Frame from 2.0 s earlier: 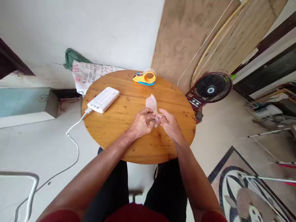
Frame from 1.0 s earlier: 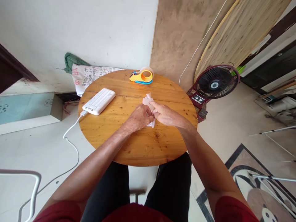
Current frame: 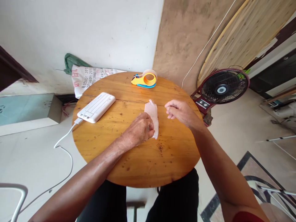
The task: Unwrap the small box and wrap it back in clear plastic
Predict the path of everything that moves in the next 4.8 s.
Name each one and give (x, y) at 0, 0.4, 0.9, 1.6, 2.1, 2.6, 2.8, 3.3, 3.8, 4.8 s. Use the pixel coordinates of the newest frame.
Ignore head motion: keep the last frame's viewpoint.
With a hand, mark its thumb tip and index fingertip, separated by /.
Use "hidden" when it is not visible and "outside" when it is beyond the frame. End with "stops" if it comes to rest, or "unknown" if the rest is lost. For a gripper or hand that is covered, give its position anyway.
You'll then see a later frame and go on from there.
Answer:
right hand: (168, 110)/(165, 110) (154, 109)/(158, 112) (159, 105)/(161, 113) (157, 110)/(153, 111) (153, 100)/(150, 95) (156, 103)/(153, 98) (155, 104)/(156, 99) (153, 105)/(155, 107) (151, 105)/(155, 107) (154, 102)/(154, 102)

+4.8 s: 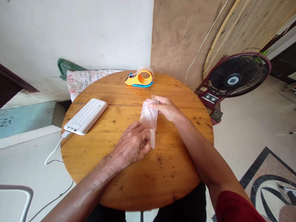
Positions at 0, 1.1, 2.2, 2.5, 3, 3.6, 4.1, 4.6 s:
clear bubble wrap sheet: (149, 118) (146, 139) (144, 143) (144, 142) (150, 126) (153, 127) (150, 130) (148, 130)
left hand: (147, 140)/(147, 144) (144, 138)/(138, 124) (141, 149)/(145, 129) (147, 144)/(151, 127) (154, 121)/(151, 125) (156, 129)/(159, 119) (155, 128)/(155, 119) (153, 127)/(152, 117)
right hand: (148, 105)/(149, 105) (149, 146)/(153, 144) (149, 151)/(145, 154) (149, 151)/(146, 155) (150, 132)/(149, 117) (155, 124)/(151, 117) (153, 124)/(148, 119) (153, 124)/(147, 121)

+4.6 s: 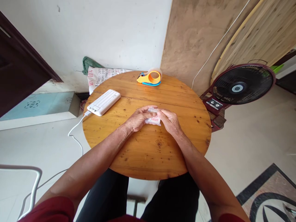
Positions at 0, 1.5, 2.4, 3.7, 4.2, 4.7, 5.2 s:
left hand: (158, 114)/(157, 107) (153, 107)/(156, 104) (154, 114)/(153, 99) (149, 109)/(149, 102) (150, 110)/(150, 104) (147, 109)/(148, 103) (144, 109)/(145, 106)
right hand: (158, 112)/(153, 111) (155, 118)/(149, 114) (153, 121)/(157, 102) (153, 123)/(154, 107) (157, 119)/(154, 113) (158, 118)/(155, 114) (167, 110)/(165, 107)

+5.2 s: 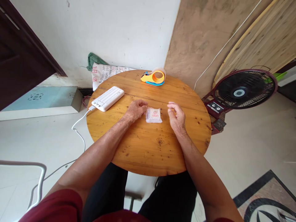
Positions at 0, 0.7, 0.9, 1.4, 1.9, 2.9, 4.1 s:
left hand: (147, 108)/(148, 105) (147, 110)/(150, 106) (147, 110)/(150, 107) (148, 110)/(150, 107) (148, 109)/(150, 107) (153, 112)/(150, 108) (153, 113)/(155, 110)
right hand: (169, 109)/(167, 107) (166, 109)/(166, 105) (167, 109)/(166, 108) (166, 110)/(165, 110) (161, 116)/(159, 109) (158, 105)/(160, 103) (157, 116)/(154, 117)

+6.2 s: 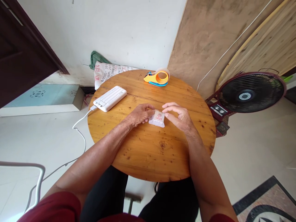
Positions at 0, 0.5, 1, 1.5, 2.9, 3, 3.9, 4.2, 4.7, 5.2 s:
clear bubble wrap sheet: (157, 118) (157, 119) (157, 119) (157, 118) (157, 124) (157, 125) (156, 123) (158, 114) (159, 113) (158, 110)
small white box with red logo: (158, 117) (157, 117) (158, 117) (157, 117) hidden hidden hidden (154, 125) (154, 123) (156, 122)
left hand: (154, 113)/(155, 111) (154, 113)/(155, 111) (154, 113)/(155, 111) (154, 112)/(156, 111) (158, 122)/(158, 120) (158, 123)/(157, 122) (162, 115)/(154, 117) (154, 105)/(150, 105) (142, 89)/(147, 97) (148, 108)/(147, 99)
right hand: (165, 113)/(162, 114) (160, 117)/(160, 115) (160, 117)/(159, 115) (163, 112)/(159, 114) (176, 101)/(174, 105) (177, 101)/(174, 104) (158, 111)/(160, 118) (168, 104)/(168, 109) (171, 103)/(170, 108) (176, 102)/(174, 105)

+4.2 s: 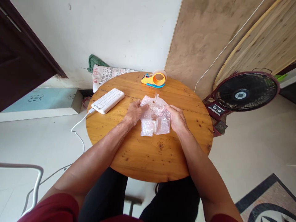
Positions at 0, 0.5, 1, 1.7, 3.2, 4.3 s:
clear bubble wrap sheet: (155, 115) (156, 114) (156, 112) (156, 113) (161, 112) (154, 121)
small white box with red logo: (152, 126) (152, 124) (154, 123) (154, 119) stops
left hand: (152, 106)/(148, 106) (139, 91)/(145, 99) (146, 110)/(145, 101) (151, 102)/(147, 111) (152, 121)/(153, 122) (158, 158)/(172, 150)
right hand: (165, 105)/(165, 110) (168, 104)/(168, 109) (172, 103)/(172, 106) (175, 101)/(172, 105) (183, 100)/(183, 104) (180, 101)/(181, 99)

